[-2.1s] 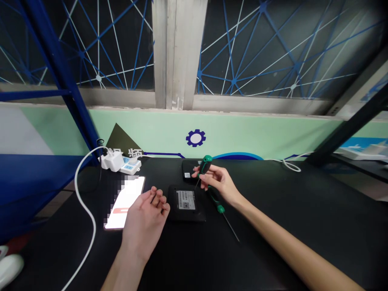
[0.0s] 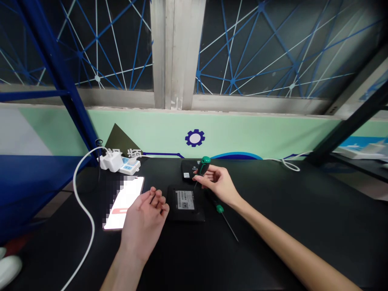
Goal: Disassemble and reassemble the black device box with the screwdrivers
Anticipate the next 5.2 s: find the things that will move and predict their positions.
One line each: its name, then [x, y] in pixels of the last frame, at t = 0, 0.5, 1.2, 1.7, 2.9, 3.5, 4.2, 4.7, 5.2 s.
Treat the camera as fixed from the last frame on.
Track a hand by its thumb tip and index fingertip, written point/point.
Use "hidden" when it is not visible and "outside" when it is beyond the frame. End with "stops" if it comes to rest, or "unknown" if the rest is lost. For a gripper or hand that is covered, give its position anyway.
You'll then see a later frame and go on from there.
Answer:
green and black screwdriver: [201, 172] [201, 172] [201, 171] [202, 171] [201, 172] [201, 172] [206, 184] [207, 186] [204, 180]
right hand: [194, 177]/[196, 176] [196, 176]/[194, 175] [196, 176]/[194, 173] [196, 175]/[194, 171] [193, 178]/[201, 177] [194, 178]/[199, 176] [197, 194]/[203, 185] [197, 196]/[203, 190] [196, 187]/[197, 190]

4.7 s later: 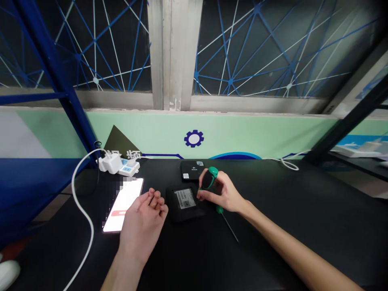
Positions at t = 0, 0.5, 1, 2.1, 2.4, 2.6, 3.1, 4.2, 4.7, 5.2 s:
green and black screwdriver: [206, 187] [203, 181] [202, 181] [200, 180] [201, 181] [201, 179] [201, 174] stops
left hand: [152, 194]/[151, 191] [152, 195]/[150, 191] [152, 194]/[150, 191] [152, 194]/[151, 191] [152, 194]/[151, 191] [152, 194]/[151, 191] [152, 195]/[150, 191] [149, 194]/[157, 183] stops
right hand: [196, 197]/[202, 190] [195, 188]/[196, 191] [193, 194]/[195, 197] [191, 192]/[190, 193] [193, 192]/[192, 193] [194, 191]/[195, 193] [194, 184]/[194, 188] [197, 183]/[194, 181] [195, 186]/[202, 188] [193, 185]/[199, 184]

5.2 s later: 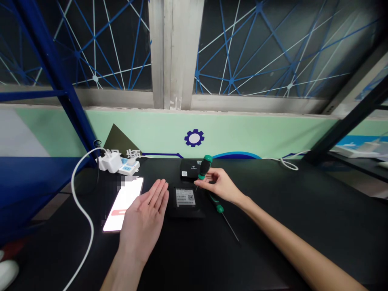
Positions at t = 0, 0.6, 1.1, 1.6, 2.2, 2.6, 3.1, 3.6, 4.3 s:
green and black screwdriver: [202, 175] [201, 175] [201, 174] [200, 173] [200, 174] [199, 176] [201, 175] [200, 175] [210, 168]
right hand: [194, 185]/[200, 184] [196, 186]/[202, 186] [197, 184]/[197, 186] [194, 186]/[204, 186] [195, 186]/[197, 187] [193, 186]/[199, 188] [192, 186]/[204, 186] [194, 184]/[202, 188] [202, 176]/[202, 162]

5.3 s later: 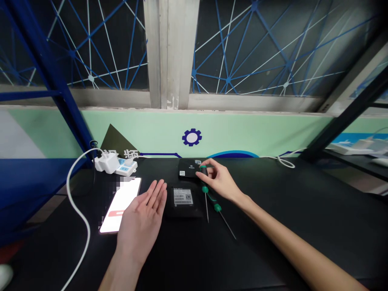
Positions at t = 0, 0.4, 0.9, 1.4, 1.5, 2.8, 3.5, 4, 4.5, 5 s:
black device box with label: [183, 200] [183, 200] [183, 200] [183, 200] [183, 200] [184, 200] [182, 191] [182, 192] [180, 196] [180, 196]
green and black screwdriver: [205, 188] [205, 194] [204, 201] [206, 202] [207, 202] [210, 227] stops
green and black screwdriver: [218, 208] [218, 208] [214, 209] [215, 210] [215, 210] [217, 226] stops
left hand: [148, 193]/[155, 182] [148, 193]/[154, 182] [147, 192]/[153, 182] [148, 193]/[154, 182] [148, 193]/[154, 182] [147, 193]/[155, 182] [141, 191]/[150, 181] [139, 191]/[148, 179] [140, 193]/[147, 181] [140, 194]/[149, 182]
right hand: [197, 173]/[201, 170] [195, 180]/[198, 174] [195, 181]/[199, 181] [195, 180]/[199, 183] [196, 179]/[199, 184] [189, 216]/[183, 181] [187, 210]/[181, 172] [189, 194]/[182, 184] [186, 211]/[179, 195] [184, 214]/[179, 194]

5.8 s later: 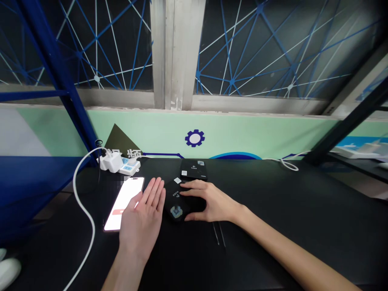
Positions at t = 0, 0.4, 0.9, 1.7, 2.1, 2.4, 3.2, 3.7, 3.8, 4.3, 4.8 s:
black device box with label: [182, 199] [181, 198] [181, 198] [181, 199] [178, 199] [177, 199] [174, 200] [172, 198] [171, 198] [171, 195] [170, 191]
right hand: [186, 222]/[180, 195] [183, 223]/[178, 193] [191, 184]/[190, 176] [182, 228]/[180, 191] [188, 213]/[180, 192] [176, 226]/[174, 194] [191, 215]/[176, 204] [193, 200]/[179, 198] [187, 207]/[179, 197] [181, 219]/[178, 184] [183, 208]/[179, 193]

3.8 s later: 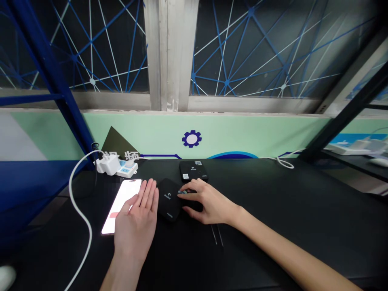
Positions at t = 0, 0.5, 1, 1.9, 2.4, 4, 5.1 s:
black device box with label: [169, 199] [168, 196] [167, 193] [168, 178] [166, 173] stops
black device box: [194, 171] [194, 171] [194, 171] [194, 171] [194, 171] [193, 172] [192, 183]
right hand: [185, 208]/[176, 198] [179, 220]/[175, 185] [180, 208]/[177, 194] [181, 195]/[172, 186] [178, 185]/[169, 179] [188, 179]/[181, 170] [194, 199]/[182, 194]

